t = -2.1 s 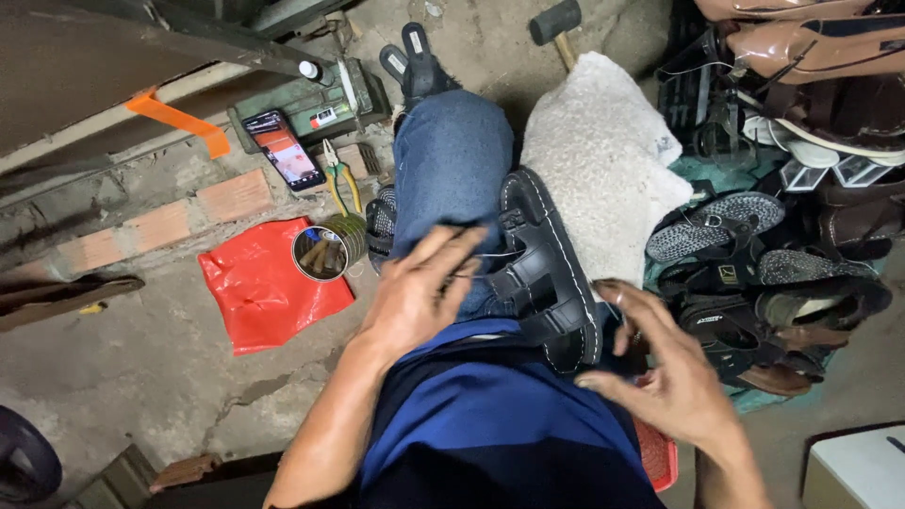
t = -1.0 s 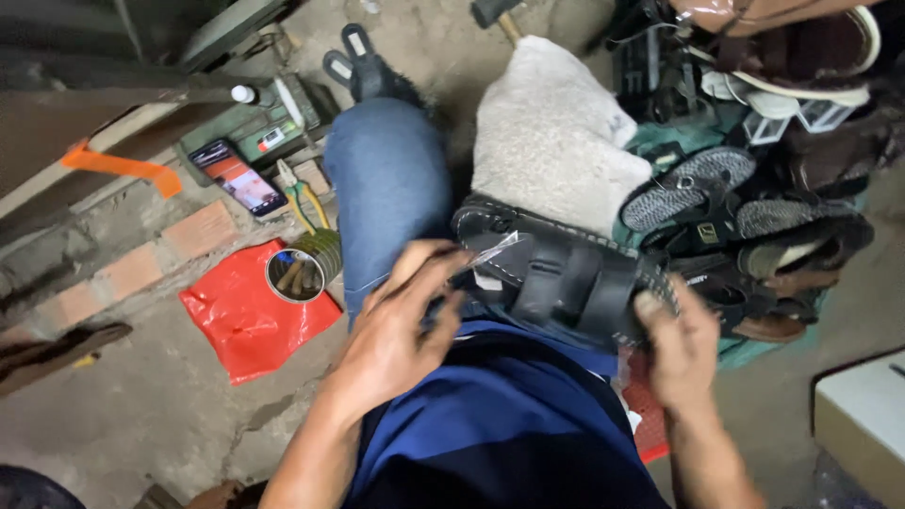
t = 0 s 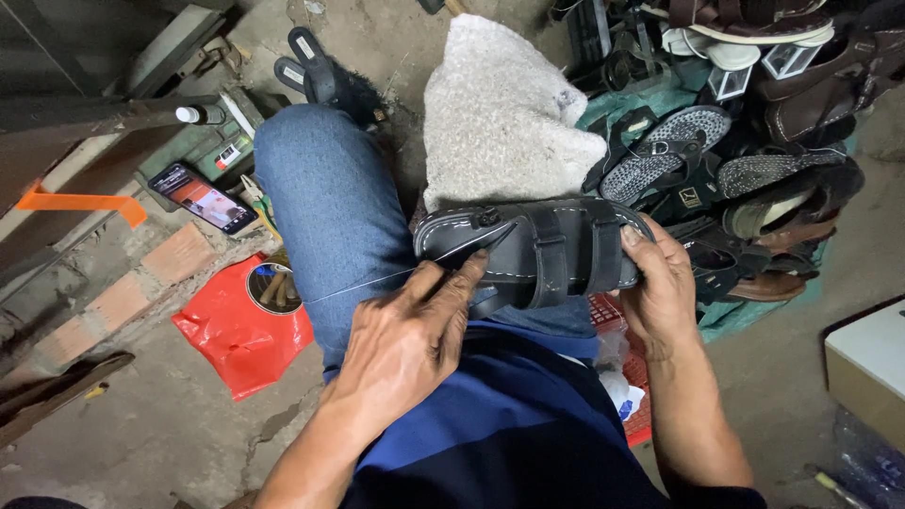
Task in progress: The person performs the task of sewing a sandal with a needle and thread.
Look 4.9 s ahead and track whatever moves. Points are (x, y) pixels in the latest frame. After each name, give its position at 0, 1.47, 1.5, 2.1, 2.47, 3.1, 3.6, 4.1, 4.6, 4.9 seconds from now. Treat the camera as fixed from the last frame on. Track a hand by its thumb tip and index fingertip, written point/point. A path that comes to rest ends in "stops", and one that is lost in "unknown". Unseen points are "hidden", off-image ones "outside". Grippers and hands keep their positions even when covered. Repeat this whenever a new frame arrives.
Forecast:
black sandal with white stitching: (532, 252) (513, 280) (513, 280) (406, 307) (416, 305) (431, 266) stops
wooden-handled sewing awl: (464, 266) hidden hidden (348, 281) (356, 285) hidden hidden (313, 314) (317, 315) (374, 278)
white sewing thread: (396, 276) hidden hidden (458, 290) (446, 245) (447, 233) (452, 236) (356, 283) (359, 287) (397, 272)
left hand: (455, 309)/(481, 253) (449, 268)/(457, 252) (451, 267)/(458, 251) (361, 280)/(371, 279) (383, 289)/(392, 269) (408, 277)/(408, 254) (418, 280)/(390, 272) (340, 313)/(302, 342) (343, 307)/(358, 325) (373, 289)/(385, 268)
right hand: (627, 234)/(621, 249) (557, 349)/(571, 268) (556, 348)/(571, 266) (473, 343)/(506, 315) (493, 239)/(483, 216) (476, 243)/(459, 226) (475, 250)/(462, 222) (473, 246)/(455, 231) (554, 389)/(580, 389) (450, 357)/(465, 267)

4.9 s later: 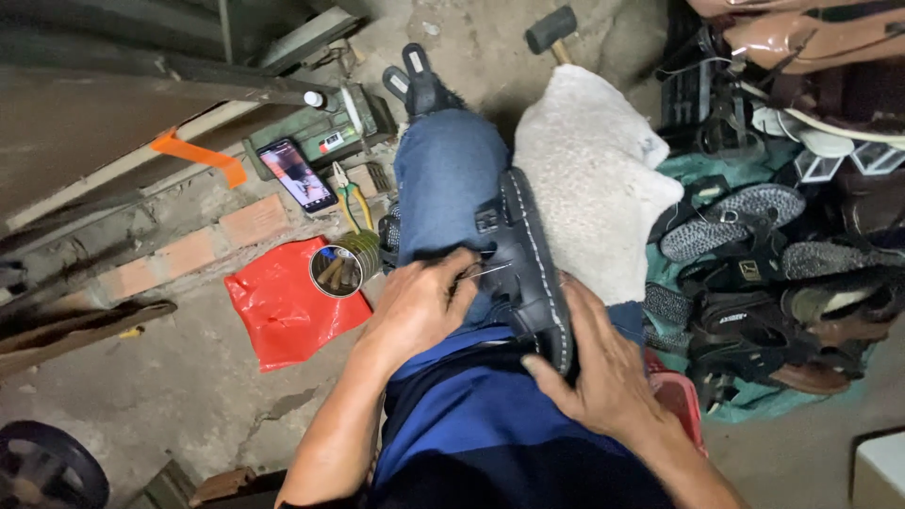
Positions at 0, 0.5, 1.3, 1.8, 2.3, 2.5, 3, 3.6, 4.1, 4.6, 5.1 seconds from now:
black sandal with white stitching: (527, 271) (558, 268) (587, 272) (552, 271) (547, 280) (547, 280) (544, 279) (552, 282) (585, 285) (600, 275) (597, 274)
wooden-handled sewing awl: (470, 270) (493, 255) (519, 257) (146, 329) (253, 318) hidden hidden hidden (455, 251) (565, 278) (569, 266)
white sewing thread: (488, 270) (515, 249) (551, 249) (365, 283) (452, 274) (468, 267) (512, 267) (528, 275) (511, 253) (480, 262) (480, 262)
left hand: (469, 279)/(480, 264) (492, 253)/(472, 278) (513, 280)/(516, 284) (192, 323)/(190, 331) (271, 297)/(265, 291) (422, 281)/(428, 256) (476, 288)/(498, 271) (494, 282)/(519, 275) (452, 287)/(465, 245) (542, 320)/(567, 275) (562, 309)/(592, 260)
right hand: (529, 358)/(560, 278) (602, 328)/(591, 297) (650, 310)/(632, 316) (581, 340)/(588, 301) (740, 248)/(794, 210) (629, 271)/(637, 240) (671, 297)/(653, 315) (660, 271)/(667, 295) (652, 332)/(646, 340) (707, 272)/(696, 271) (708, 270)/(691, 275)

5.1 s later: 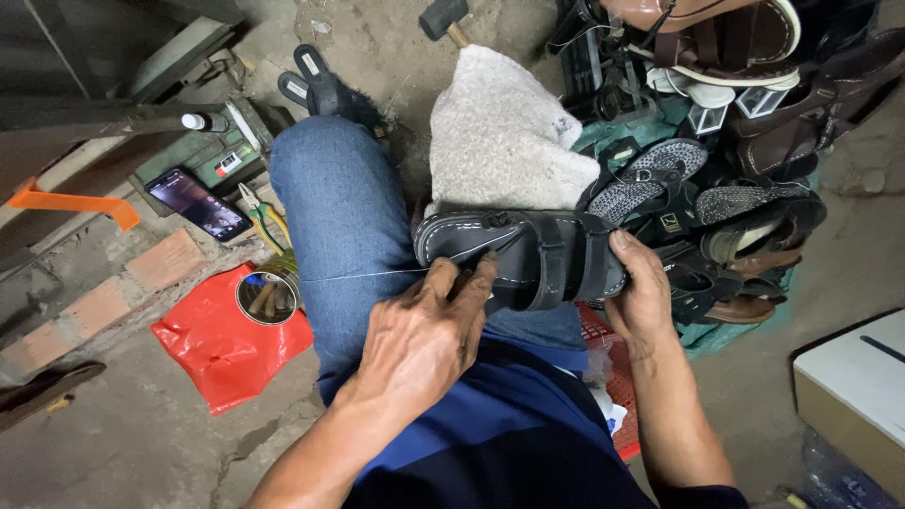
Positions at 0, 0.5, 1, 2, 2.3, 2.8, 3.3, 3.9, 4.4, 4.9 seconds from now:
black sandal with white stitching: (520, 257) (521, 258) (497, 286) (447, 298) (451, 299) (456, 314) (451, 312) (462, 302) (452, 303) (453, 303)
wooden-handled sewing awl: (472, 263) (468, 268) (405, 278) (348, 291) (356, 290) (381, 309) (391, 302) (403, 294) (362, 314) (289, 339)
white sewing thread: (389, 273) (389, 273) (389, 273) (389, 273) (389, 273) (434, 267) (444, 274) (448, 272) (330, 284) (341, 309)
left hand: (475, 307)/(492, 253) (480, 306)/(488, 253) (412, 293)/(426, 280) (369, 278)/(388, 270) (384, 277)/(398, 265) (409, 289)/(413, 305) (396, 298)/(398, 314) (425, 311)/(410, 299) (409, 318)/(360, 325) (300, 344)/(288, 348)
right hand: (615, 238)/(601, 245) (613, 252)/(588, 244) (526, 343)/(534, 275) (467, 363)/(459, 313) (470, 361)/(473, 306) (512, 367)/(515, 326) (502, 292)/(491, 287) (495, 292)/(477, 262) (479, 293)/(461, 273) (483, 301)/(463, 277)

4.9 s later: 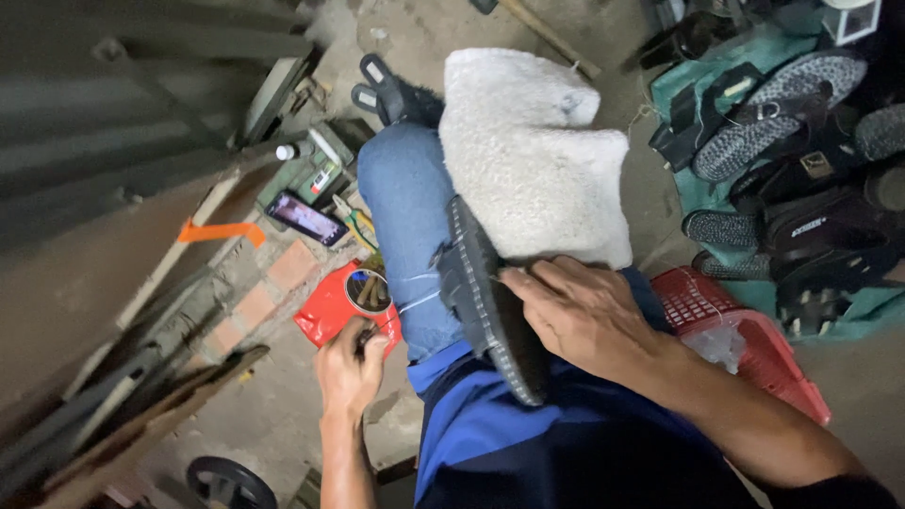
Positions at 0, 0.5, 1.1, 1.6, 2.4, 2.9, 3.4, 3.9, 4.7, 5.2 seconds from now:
black sandal with white stitching: (489, 300) (465, 308) (492, 293) (511, 278) (519, 280) (519, 280) (519, 280) (533, 281) (573, 264) (558, 257)
wooden-handled sewing awl: (371, 331) (385, 333) (447, 293) (458, 287) (265, 403) hidden hidden hidden (436, 280) (455, 336)
white sewing thread: (417, 300) (404, 284) (445, 268) (454, 264) (387, 326) (425, 303) (448, 293) (481, 278) (459, 268) (419, 285)
left hand: (379, 335)/(372, 339) (405, 327)/(408, 350) (450, 301)/(442, 290) (447, 276)/(440, 290) (248, 385)/(248, 408) (344, 319)/(344, 310) (446, 314)/(456, 288) (462, 295)/(482, 282) (444, 305)/(440, 264) (466, 360)/(482, 313)
right hand: (531, 292)/(505, 269) (538, 418)/(519, 352) (538, 341)/(533, 275) (560, 319)/(551, 289) (637, 291)/(629, 272) (573, 267)/(581, 235) (608, 310)/(588, 342) (625, 291)/(644, 323) (635, 297)/(631, 328) (626, 299)/(627, 323)

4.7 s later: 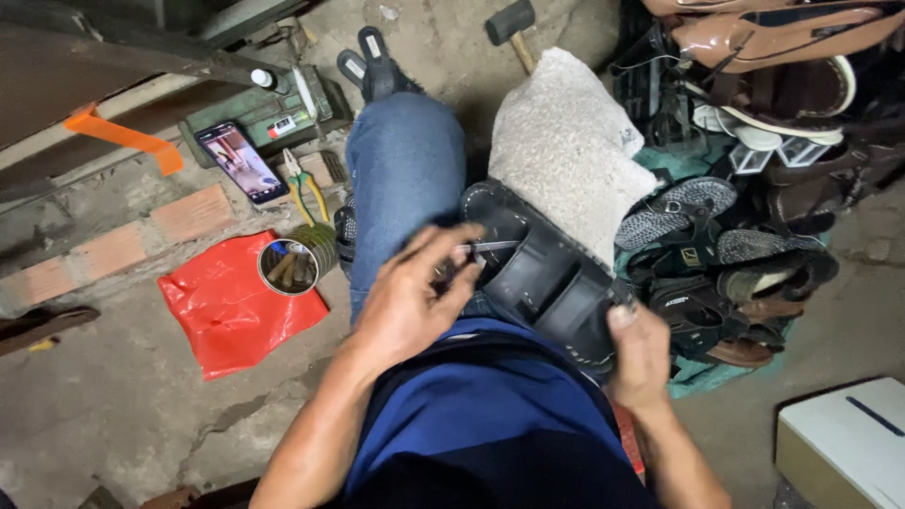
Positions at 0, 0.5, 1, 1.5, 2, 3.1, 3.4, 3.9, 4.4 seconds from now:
black sandal with white stitching: (546, 280) (549, 268) (555, 266) (555, 264) (540, 265) (456, 271) (476, 266) (486, 270) (480, 277)
wooden-handled sewing awl: (472, 250) (496, 305) (516, 280) (522, 273) (480, 274) (414, 243) (452, 239) (404, 269) (365, 294)
white sewing thread: (492, 246) (449, 252) (449, 252) (449, 252) (449, 252) (508, 227) (508, 229) (515, 252) (412, 279)
left hand: (470, 277)/(485, 234) (499, 332)/(533, 286) (504, 302)/(545, 256) (513, 303)/(553, 248) (490, 306)/(518, 250) (432, 255)/(416, 224) (455, 248)/(482, 198) (478, 256)/(496, 221) (379, 305)/(328, 284)
right hand: (617, 313)/(602, 340) (629, 307)/(614, 332) (640, 303)/(630, 333) (647, 295)/(624, 320) (573, 318)/(588, 255) (641, 220)/(659, 226) (541, 241)/(542, 223) (536, 266)/(521, 245) (545, 271)/(539, 245)

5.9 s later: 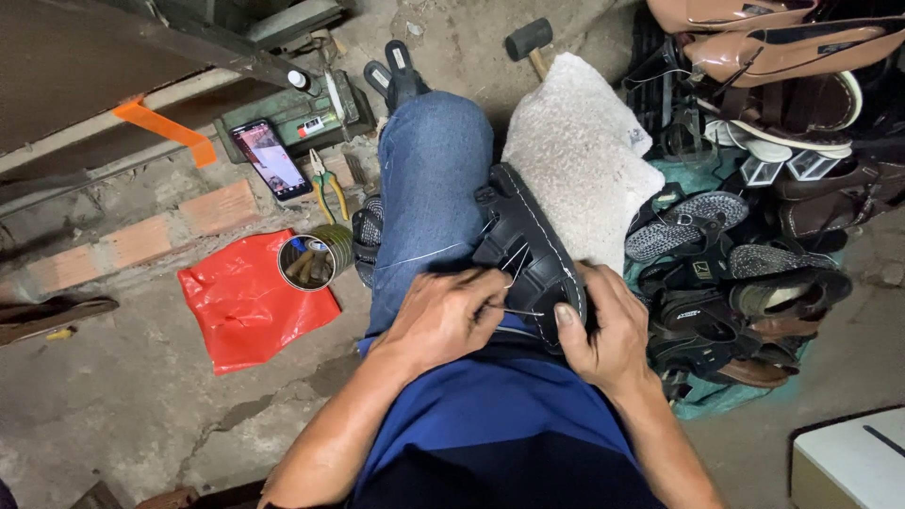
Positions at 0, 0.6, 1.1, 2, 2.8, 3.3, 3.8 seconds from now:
black sandal with white stitching: (530, 254) (541, 256) (540, 256) (513, 265) (519, 259) (530, 260) (563, 249)
wooden-handled sewing awl: (501, 287) (514, 252) (408, 307) hidden (473, 294) (497, 286) (524, 276)
white sewing thread: (452, 252) (533, 252) (480, 285) hidden (401, 275) (405, 277) (461, 258)
left hand: (497, 293)/(492, 307) (515, 231)/(512, 233) (445, 323)/(448, 322) unknown
right hand: (559, 311)/(561, 265) (581, 295)/(580, 300) (582, 298)/(576, 297) (624, 261)/(647, 239) (544, 342)/(570, 253) (540, 359)/(564, 314) (639, 275)/(613, 277)

